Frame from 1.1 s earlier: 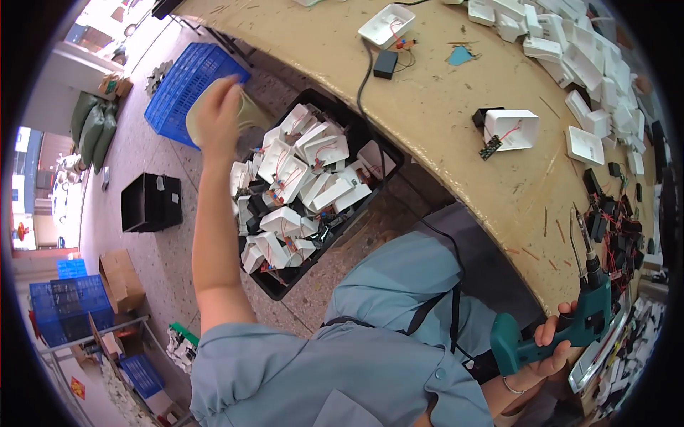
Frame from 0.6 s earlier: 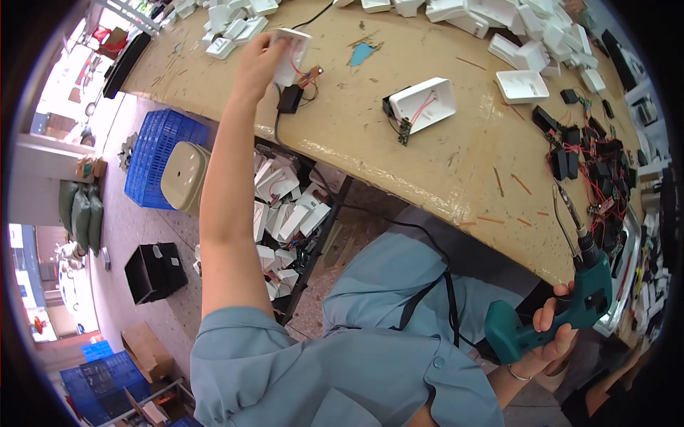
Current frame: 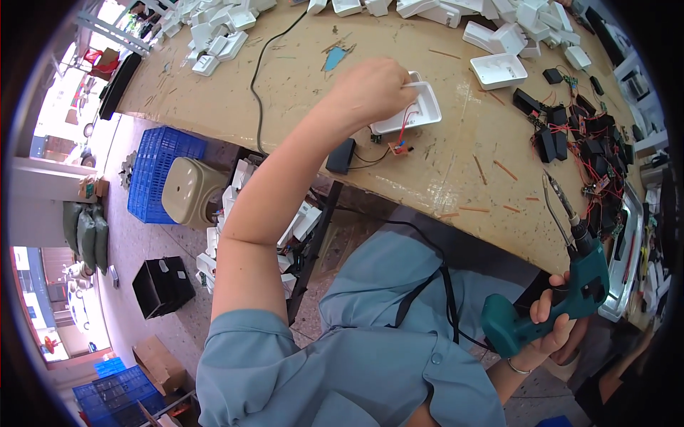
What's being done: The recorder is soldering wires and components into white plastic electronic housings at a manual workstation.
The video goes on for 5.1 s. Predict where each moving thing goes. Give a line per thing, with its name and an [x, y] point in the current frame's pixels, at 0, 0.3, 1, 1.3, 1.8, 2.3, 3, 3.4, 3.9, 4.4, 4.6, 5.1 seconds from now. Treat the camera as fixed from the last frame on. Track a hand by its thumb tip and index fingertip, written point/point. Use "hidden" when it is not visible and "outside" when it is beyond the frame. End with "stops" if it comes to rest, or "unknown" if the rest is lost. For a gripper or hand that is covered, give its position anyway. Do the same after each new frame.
teal soldering gun: [579, 291] [582, 287] [583, 265] [580, 262] [570, 276] [598, 308] [597, 235] [605, 216] [608, 244] [614, 270] [616, 263] [608, 265]
white housing with wired circuit and black battery: [406, 110] [334, 85] [225, 269] [244, 282] [245, 290] hidden hidden hidden hidden hidden hidden hidden
white housing with wired circuit and black battery: [361, 77] [342, 65] [217, 249] [235, 272] [235, 275] hidden hidden hidden hidden hidden hidden hidden
white housing with plug prongs: hidden hidden hidden hidden hidden [215, 49] [215, 49] [223, 61] [292, 48] stops
white housing with plug prongs: [232, 45] [232, 45] [232, 45] [232, 45] [232, 45] [232, 45] [232, 45] [242, 46] [322, 49] stops
empty white plastic housing: hidden hidden hidden hidden hidden hidden hidden hidden [336, 33] [369, 46] [401, 43] [401, 43]
empty white plastic housing: hidden hidden hidden hidden hidden hidden hidden hidden [303, 3] [320, 12] [337, 25] [333, 19]
left hand: [414, 83]/[400, 79] [319, 53]/[326, 60] [216, 258]/[220, 255] [240, 282]/[235, 273] [230, 285]/[225, 280] [259, 81]/[247, 62] [179, 48]/[166, 59] [226, 22]/[216, 26] [317, 3]/[306, 1] outside [308, 6]/[294, 0] [329, 5]/[325, 11]
right hand: [563, 319]/[571, 267] [563, 317]/[570, 266] [571, 294]/[568, 242] [568, 291]/[565, 236] [558, 306]/[559, 251] [580, 330]/[591, 281] [604, 243]/[599, 203] [604, 236]/[597, 190] [607, 268]/[605, 215] [602, 292]/[609, 248] [599, 312]/[608, 263] [601, 290]/[602, 241]

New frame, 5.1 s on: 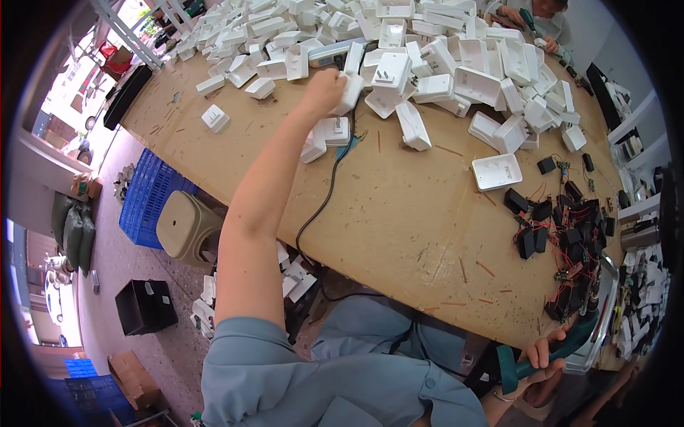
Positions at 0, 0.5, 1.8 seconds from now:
white housing with plug prongs: [391, 73] [481, 176] [484, 179]
empty white plastic housing: [413, 125] [461, 142] hidden
empty white plastic housing: [348, 93] [426, 93] hidden
left hand: [347, 78]/[342, 82] [461, 130]/[452, 124] [469, 114]/[460, 62]

